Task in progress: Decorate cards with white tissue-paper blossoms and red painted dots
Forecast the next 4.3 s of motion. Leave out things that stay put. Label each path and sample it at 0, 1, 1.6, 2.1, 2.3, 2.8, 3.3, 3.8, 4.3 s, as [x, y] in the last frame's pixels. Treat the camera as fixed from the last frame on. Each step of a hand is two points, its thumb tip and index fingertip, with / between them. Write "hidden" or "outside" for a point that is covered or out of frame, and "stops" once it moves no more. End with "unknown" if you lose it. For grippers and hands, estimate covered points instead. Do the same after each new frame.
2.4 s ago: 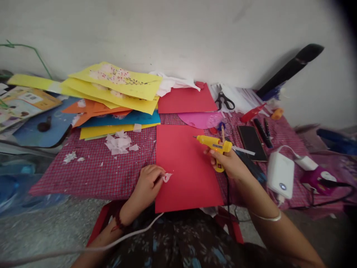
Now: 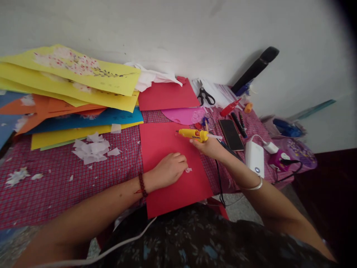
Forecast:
left hand: [188, 169]/[183, 173] [187, 166]/[186, 169] [184, 163]/[183, 167] [184, 163]/[182, 168] [182, 163]/[185, 165] [183, 162]/[183, 167] [185, 163]/[182, 168] [182, 162]/[186, 165] [185, 163]/[184, 168]

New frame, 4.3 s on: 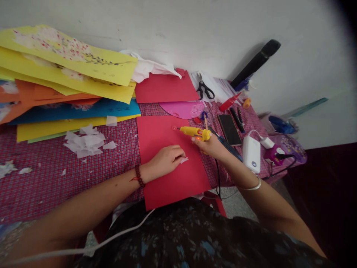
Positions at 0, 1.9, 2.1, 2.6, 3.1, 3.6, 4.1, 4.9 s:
yellow hot glue gun: [197, 132] [257, 121] stops
flat wooden stick: [206, 121] [206, 121] [206, 121] [206, 125] [227, 111] [191, 121] [191, 127] [189, 127]
small white tissue-paper piece: [184, 159] [184, 160] [184, 156] [181, 153] [174, 139] [177, 132] stops
left hand: [184, 156]/[183, 162] [184, 156]/[180, 157] [184, 156]/[181, 157] [182, 151]/[178, 152] [176, 141]/[172, 137] [178, 134]/[173, 135] [180, 137]/[174, 135] [179, 134]/[175, 140]
right hand: [190, 138]/[187, 135] [256, 121]/[257, 119] unknown

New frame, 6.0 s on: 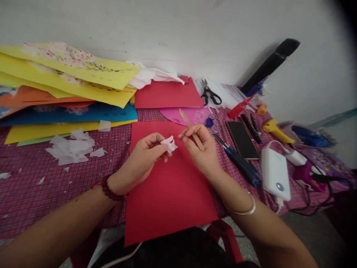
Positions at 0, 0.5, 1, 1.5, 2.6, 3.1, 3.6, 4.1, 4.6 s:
flat wooden stick: [192, 130] [182, 134] [194, 126] [209, 120] [182, 138] [183, 138] [181, 139] [181, 137] [190, 140]
small white tissue-paper piece: [170, 144] [171, 148] [169, 144] [150, 123] [171, 142] [172, 145] [172, 143] [170, 143] [177, 140]
left hand: [171, 147]/[166, 146] [172, 149]/[168, 151] [168, 142]/[163, 141] [151, 124]/[144, 124] [171, 141]/[164, 141] [174, 144]/[169, 145] [175, 146]/[169, 147] [174, 144]/[165, 143] [168, 148]/[178, 145]
right hand: [182, 139]/[187, 137] [172, 145]/[181, 141] [189, 132]/[191, 130] [217, 111]/[201, 117] [173, 145]/[179, 141] [173, 144]/[180, 141] [174, 143]/[179, 141] [175, 144]/[180, 139] [176, 140]/[183, 138]

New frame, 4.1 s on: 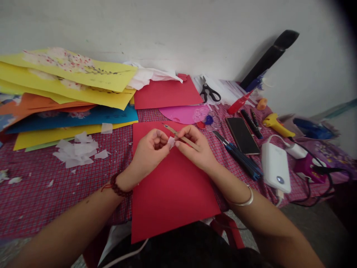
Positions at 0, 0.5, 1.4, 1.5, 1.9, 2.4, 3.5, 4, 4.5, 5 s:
flat wooden stick: [182, 137] [188, 138] [212, 97] [208, 102] [202, 109] [196, 112] [199, 110] [193, 113] [192, 114] [190, 115]
small white tissue-paper piece: [171, 142] [178, 140] [171, 127] [171, 122] [174, 122] [180, 124] [175, 128] stops
left hand: [175, 143]/[167, 143] [170, 148]/[179, 144] [171, 124]/[167, 127] [169, 119]/[166, 122] [174, 122]/[169, 123] [181, 124]/[175, 126] [171, 129]/[172, 133] stops
right hand: [176, 144]/[181, 139] [177, 140]/[184, 137] [214, 92]/[211, 97] [208, 95]/[205, 100] [203, 104]/[203, 108] [198, 110]/[197, 114] [202, 101]/[196, 110] [193, 105]/[190, 114] [190, 107]/[188, 115] [188, 106]/[188, 116]

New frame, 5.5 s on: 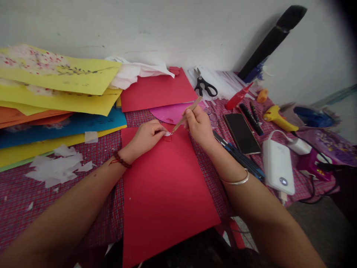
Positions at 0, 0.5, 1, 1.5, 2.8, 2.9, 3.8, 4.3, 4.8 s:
flat wooden stick: [186, 115] [183, 116] [185, 115] [193, 113] [181, 121] [181, 120] [180, 119] [177, 120] [186, 116]
small white tissue-paper piece: hidden hidden hidden hidden [157, 133] [157, 132] [163, 134] stops
left hand: [165, 131]/[167, 136] [164, 131]/[166, 135] [159, 125]/[165, 125] [78, 130]/[81, 131] [153, 133]/[153, 139] [155, 133]/[152, 141] [163, 136]/[162, 143] [162, 134]/[163, 138] [168, 134]/[163, 137]
right hand: [184, 106]/[184, 116] [182, 106]/[182, 116] [181, 107]/[182, 117] [194, 106]/[195, 111] [177, 121]/[175, 123] [177, 120]/[175, 123] [175, 118]/[173, 123] [171, 119]/[172, 123] [184, 109]/[182, 117]

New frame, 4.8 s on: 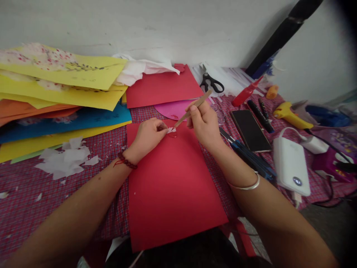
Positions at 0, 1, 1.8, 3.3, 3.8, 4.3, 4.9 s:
flat wooden stick: [192, 109] [186, 112] [192, 111] [203, 106] [201, 108] [214, 101] [202, 105]
small white tissue-paper piece: hidden hidden hidden hidden [112, 143] [184, 129] [179, 119]
left hand: [173, 130]/[168, 134] [163, 126]/[167, 126] [162, 128]/[171, 130] [94, 146]/[88, 154] [114, 143]/[109, 148] [184, 130]/[176, 135] [179, 126]/[177, 123]
right hand: [190, 102]/[187, 111] [181, 111]/[179, 114] [189, 105]/[189, 112] [202, 103]/[199, 106] [203, 101]/[203, 106] [213, 92]/[206, 100] [198, 103]/[193, 106]

